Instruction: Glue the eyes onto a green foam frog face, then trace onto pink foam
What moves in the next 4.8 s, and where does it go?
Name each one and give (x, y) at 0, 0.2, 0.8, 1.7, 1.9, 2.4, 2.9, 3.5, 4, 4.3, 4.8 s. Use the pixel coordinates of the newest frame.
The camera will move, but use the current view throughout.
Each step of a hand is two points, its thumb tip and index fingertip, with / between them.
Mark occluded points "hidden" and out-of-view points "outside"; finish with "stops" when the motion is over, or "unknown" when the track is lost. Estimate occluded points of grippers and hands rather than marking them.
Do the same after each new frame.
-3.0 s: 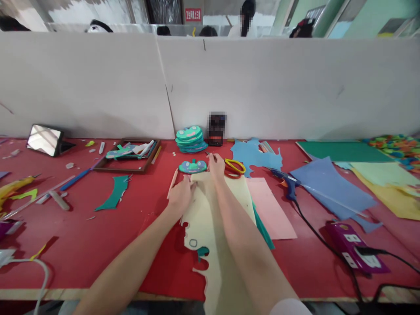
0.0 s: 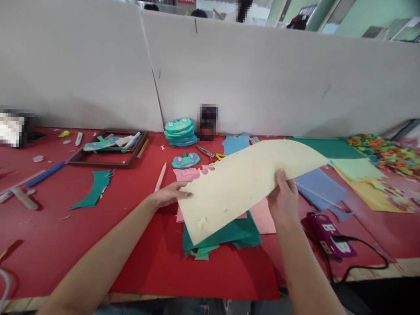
pale yellow foam sheet: (240, 186) (239, 187) (235, 189) (218, 197) (217, 199) (219, 198) (214, 199) stops
peach pink pen: (161, 178) (161, 178) (161, 178) (161, 178) (161, 178) (161, 178) (161, 178) (194, 154) (210, 166) (218, 184) (265, 194)
left hand: (192, 195)/(198, 188) (194, 190)/(196, 182) (194, 195)/(199, 187) (166, 183)/(169, 172) (170, 185)/(174, 177) (216, 217)/(222, 199) (217, 217)/(217, 203) (216, 217)/(219, 198) (216, 216)/(214, 195) stops
right hand: (280, 174)/(278, 166) (276, 175)/(274, 170) (276, 182)/(280, 174) (263, 213)/(272, 228) (259, 213)/(267, 225) (284, 195)/(295, 206) (179, 175)/(177, 174) (186, 157)/(190, 157) (205, 166)/(205, 168) (219, 176)/(218, 171) (261, 193)/(271, 192)

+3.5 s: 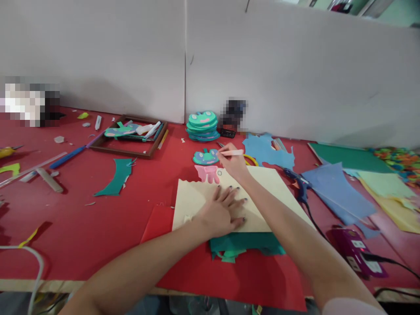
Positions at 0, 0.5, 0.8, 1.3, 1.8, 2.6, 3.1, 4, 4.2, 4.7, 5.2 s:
pale yellow foam sheet: (244, 201) (244, 201) (244, 201) (244, 201) (247, 201) (253, 197) (266, 195) (276, 197) stops
peach pink pen: (233, 152) (244, 166) (254, 187) (297, 202) (299, 198) (301, 191) (328, 187) (335, 195) (332, 195) (278, 193) (239, 175)
left hand: (246, 220)/(247, 200) (245, 219)/(241, 197) (245, 218)/(240, 197) (244, 217)/(241, 196) (244, 217)/(242, 196) (243, 215)/(244, 197) (234, 198)/(233, 184) (231, 193)/(226, 178) (247, 222)/(247, 203) (246, 226)/(247, 206) (229, 205)/(230, 202)
right hand: (215, 153)/(216, 153) (233, 165)/(230, 166) (248, 177)/(245, 172) (288, 199)/(298, 199) unknown

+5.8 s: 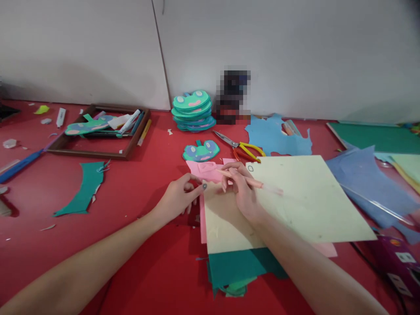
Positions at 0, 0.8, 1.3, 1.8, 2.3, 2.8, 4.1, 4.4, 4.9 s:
peach pink pen: (251, 182) (256, 192) (247, 189) (255, 190) (249, 190) (245, 188) (243, 189) stops
left hand: (204, 186)/(201, 186) (208, 188)/(184, 160) (209, 194)/(201, 195) (210, 198)/(208, 190) (211, 201)/(216, 186) (210, 198)/(214, 190) stops
right hand: (233, 171)/(223, 172) (235, 176)/(230, 170) (222, 183)/(224, 186) (229, 179)/(227, 184) (224, 181)/(222, 186) (219, 183)/(224, 186) (216, 185)/(223, 190) stops

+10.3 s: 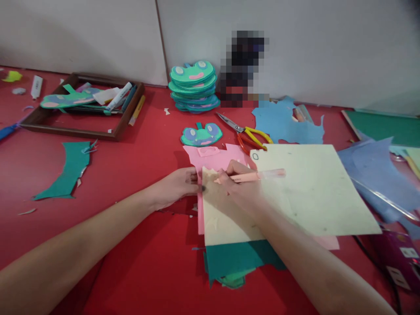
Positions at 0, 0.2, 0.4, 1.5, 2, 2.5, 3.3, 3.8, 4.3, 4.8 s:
peach pink pen: (250, 177) (251, 177) (251, 177) (245, 179) (245, 179) (249, 175) (247, 177) (290, 175) (291, 176) (282, 175)

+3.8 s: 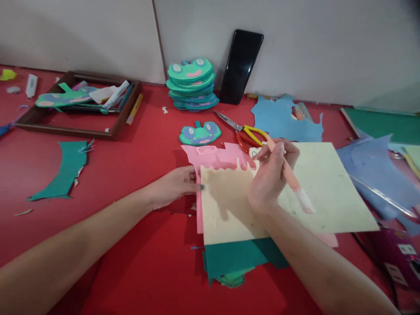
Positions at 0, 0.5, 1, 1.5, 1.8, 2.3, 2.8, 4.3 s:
peach pink pen: (289, 173) (290, 174) (281, 173) (280, 176) (259, 165) (245, 171) (245, 171) (241, 172)
right hand: (282, 149)/(274, 148) (279, 149)/(277, 142) (265, 150)/(255, 155) (262, 151)/(257, 151) (228, 161)/(232, 164) (216, 170)/(221, 176) (220, 171)/(225, 176) (216, 175)/(222, 180)

